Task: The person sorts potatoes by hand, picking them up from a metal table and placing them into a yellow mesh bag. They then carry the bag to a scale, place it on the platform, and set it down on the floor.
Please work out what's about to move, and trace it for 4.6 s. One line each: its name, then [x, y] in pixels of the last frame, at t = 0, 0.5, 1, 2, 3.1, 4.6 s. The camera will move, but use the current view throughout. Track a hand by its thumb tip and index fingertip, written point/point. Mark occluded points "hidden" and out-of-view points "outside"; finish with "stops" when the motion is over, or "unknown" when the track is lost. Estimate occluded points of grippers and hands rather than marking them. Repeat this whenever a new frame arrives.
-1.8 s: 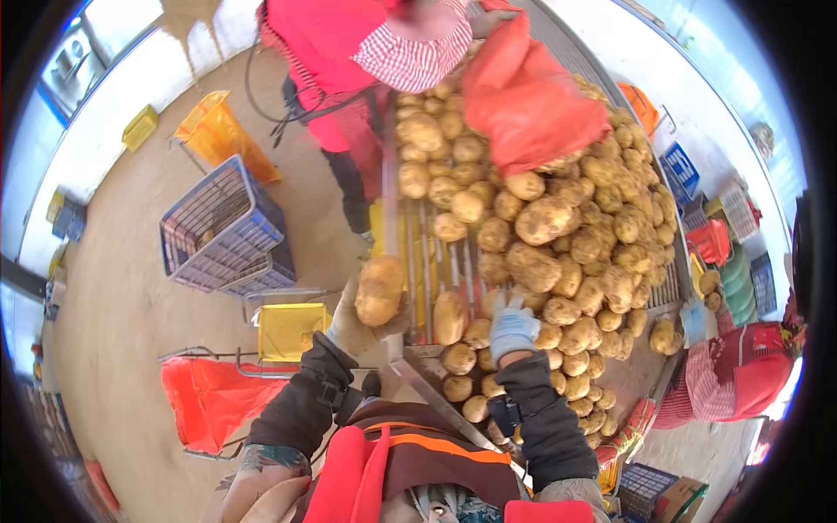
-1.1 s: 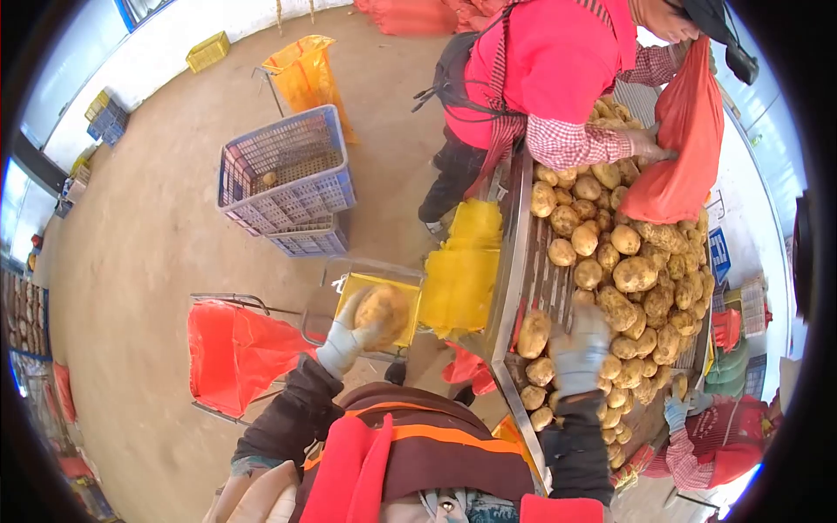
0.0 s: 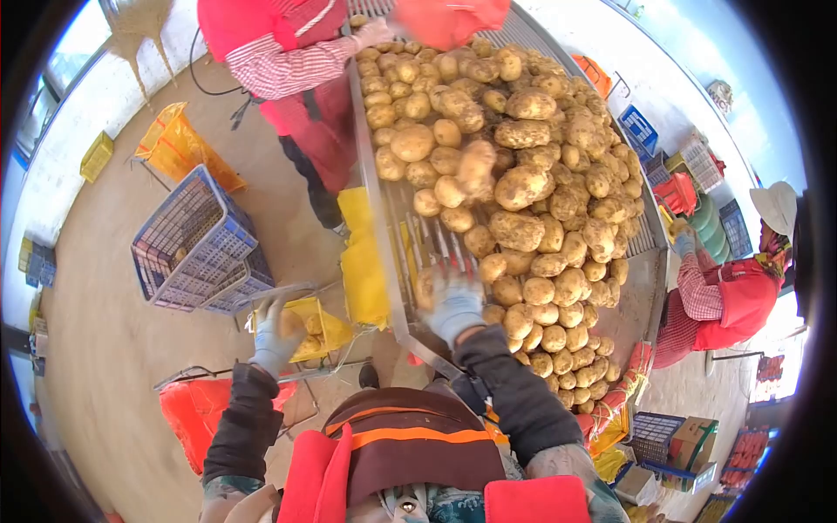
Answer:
long smooth potato: [428, 289] [449, 266] [416, 280] hidden hidden hidden
large dirt-patched potato: [518, 231] [513, 230] [456, 260] hidden hidden [516, 358]
left hand: [304, 330]/[282, 299] [454, 239]/[476, 247] [438, 272]/[452, 246] [488, 298]/[507, 264] [546, 360]/[546, 347] [579, 383]/[573, 385]
right hand: [431, 303]/[446, 263] [521, 235]/[542, 213] [489, 268]/[484, 246] [497, 341]/[500, 325] [559, 362]/[565, 345] [569, 383]/[550, 375]

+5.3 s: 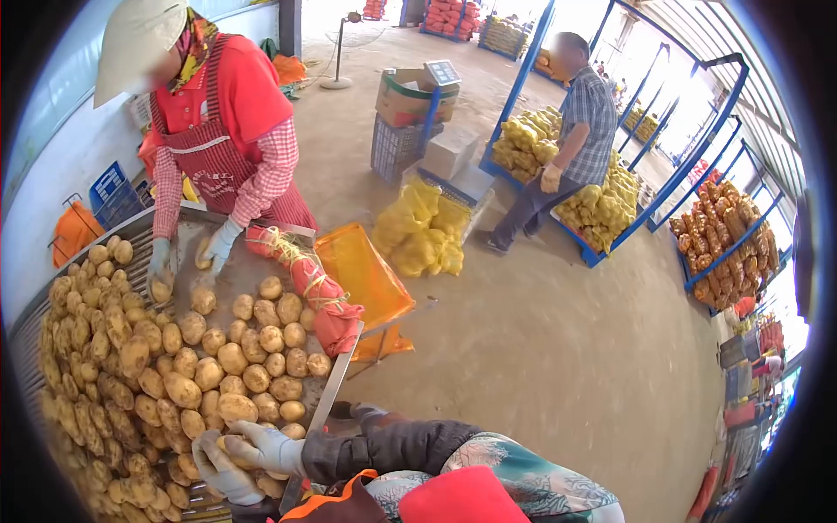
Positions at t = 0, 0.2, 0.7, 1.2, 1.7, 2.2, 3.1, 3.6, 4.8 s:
large dirt-patched potato: [238, 451] [246, 454] [201, 466] [213, 511] hidden hidden hidden hidden hidden
round potato: hidden hidden hidden [173, 396] [193, 484] outside hidden hidden hidden
left hand: [203, 439]/[216, 438] [204, 439]/[213, 431] [172, 471]/[178, 451] outside/[190, 505] outside outside [206, 429]/[198, 424] [210, 502]/[198, 505] outside/[175, 502]
right hand: [230, 440]/[232, 428] [233, 421]/[224, 431] [190, 428]/[202, 419] [179, 409]/[162, 386] [168, 460]/[176, 483] [166, 464]/[160, 451] [159, 428]/[142, 419] [178, 482]/[160, 469] [189, 505]/[193, 492]

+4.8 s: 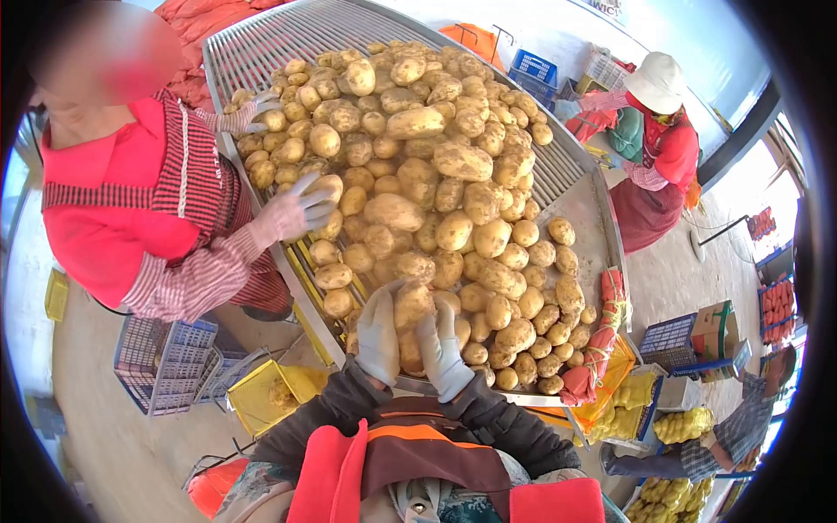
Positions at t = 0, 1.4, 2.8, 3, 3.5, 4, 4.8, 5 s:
large muddy potato: [413, 311] [421, 316] [501, 330] [530, 342] [343, 361] [114, 349] hidden hidden
left hand: [389, 295]/[407, 285] [440, 327]/[417, 297] [469, 313]/[509, 315] [495, 330]/[527, 333] [332, 341]/[346, 320] [173, 354]/[177, 334] [415, 233]/[408, 200] [402, 180]/[417, 182]
right hand: [429, 314]/[425, 304] [451, 308]/[440, 303] [513, 305]/[478, 309] [538, 311]/[498, 317] [383, 330]/[379, 333] [391, 318]/[395, 314] [466, 233]/[469, 203] [455, 162]/[462, 127]

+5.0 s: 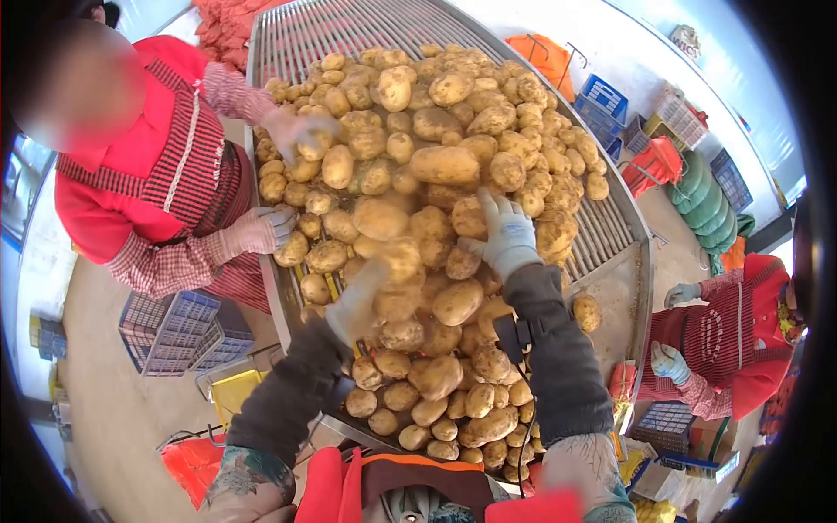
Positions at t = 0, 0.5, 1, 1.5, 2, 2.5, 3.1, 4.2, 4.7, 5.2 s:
long dirt-streaked potato: [396, 265] [352, 360] [319, 404] [318, 398] [326, 398] [318, 388] [299, 391] [211, 447] hidden hidden
long muddy potato: [473, 218] [392, 357] [353, 408] [361, 406] [372, 399] [372, 398] [377, 384] [230, 426] hidden hidden
oblong brown potato: hidden hidden hidden hidden hidden hidden hidden [327, 381] [327, 381] [297, 391]
left hand: [382, 261]/[412, 252] [316, 345]/[359, 334] [282, 380]/[330, 373] [286, 371]/[338, 371] [293, 373]/[346, 370] [388, 418]/[372, 364] [271, 385]/[308, 361] [184, 428]/[211, 413] [208, 398]/[211, 392] [338, 398]/[339, 354]
right hand: [473, 226]/[490, 183] [413, 335]/[388, 319] [331, 377]/[335, 365] [348, 390]/[348, 379] [376, 372]/[377, 363] [366, 377]/[367, 369] [368, 396]/[384, 353] [209, 431]/[217, 397] [389, 353]/[403, 334] [436, 407]/[446, 384]

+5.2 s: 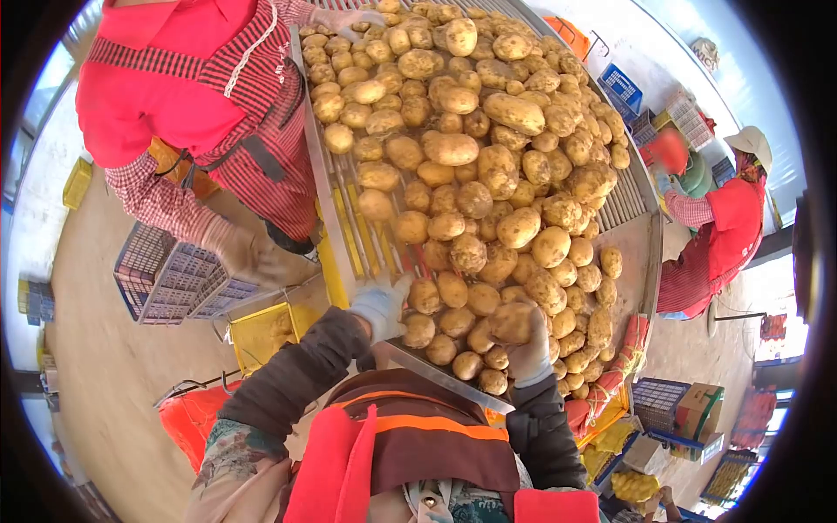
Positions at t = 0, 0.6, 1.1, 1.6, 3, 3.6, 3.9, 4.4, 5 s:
oblong brown potato: [355, 313] [315, 325] hidden hidden hidden hidden hidden hidden hidden
dark-spotted oval potato: [513, 323] [382, 309] [255, 321] hidden hidden hidden hidden hidden hidden
medium oval potato: hidden hidden [382, 338] [393, 336] [246, 370] hidden hidden hidden hidden
small oblong potato: hidden hidden hidden [478, 287] [262, 350] hidden hidden hidden hidden
left hand: [398, 322]/[404, 273] [281, 309]/[315, 295] [219, 338]/[218, 329] [392, 344]/[394, 321] [232, 351]/[253, 343] [266, 327]/[265, 326] [273, 332]/[272, 326] [269, 332]/[268, 327] [257, 350]/[260, 339]
right hand: [517, 319]/[516, 301] [377, 289]/[357, 288] [364, 259]/[367, 242] [468, 299]/[486, 276] [281, 354]/[284, 328] [369, 357]/[374, 350] [369, 366]/[369, 358] [364, 373]/[366, 365] [333, 362]/[338, 342]

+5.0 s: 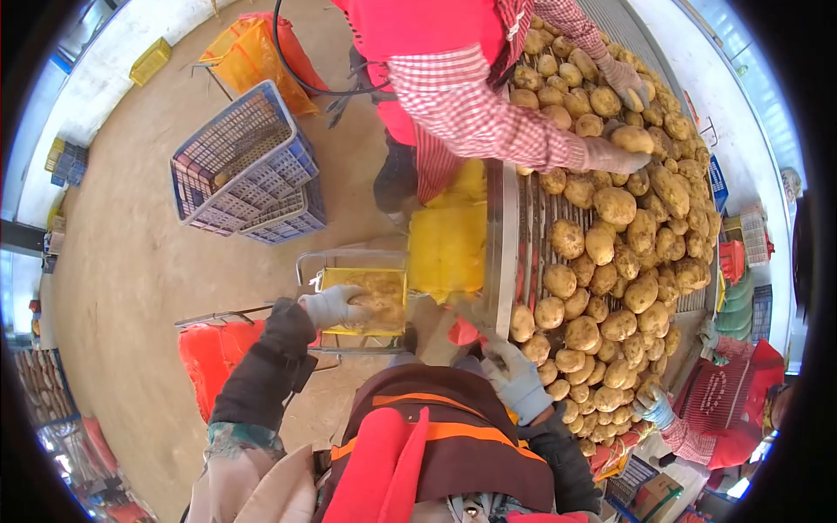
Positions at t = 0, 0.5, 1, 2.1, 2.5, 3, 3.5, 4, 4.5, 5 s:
yellow mesh bag: [364, 301] [364, 301] [364, 301] [372, 310] [376, 315] [361, 260] [376, 260] [362, 262] [383, 302] [445, 358]
yellowish potato: [371, 306] [439, 348] [457, 386] hidden hidden hidden hidden hidden hidden hidden
left hand: [366, 317]/[365, 304] [418, 344]/[412, 321] [446, 386]/[437, 366] [338, 293]/[326, 299] [340, 302]/[329, 308] [349, 280]/[345, 281] [351, 277]/[351, 273] [359, 283]/[355, 291] [370, 311]/[362, 314] [437, 341]/[427, 333]
right hand: [481, 365]/[488, 345] [423, 355]/[437, 330] [458, 379]/[454, 363] [304, 351]/[293, 337] [279, 351]/[283, 345] [290, 278]/[297, 273] [305, 231]/[307, 228] [384, 249]/[409, 237] [413, 299]/[425, 308] [452, 396]/[442, 403]

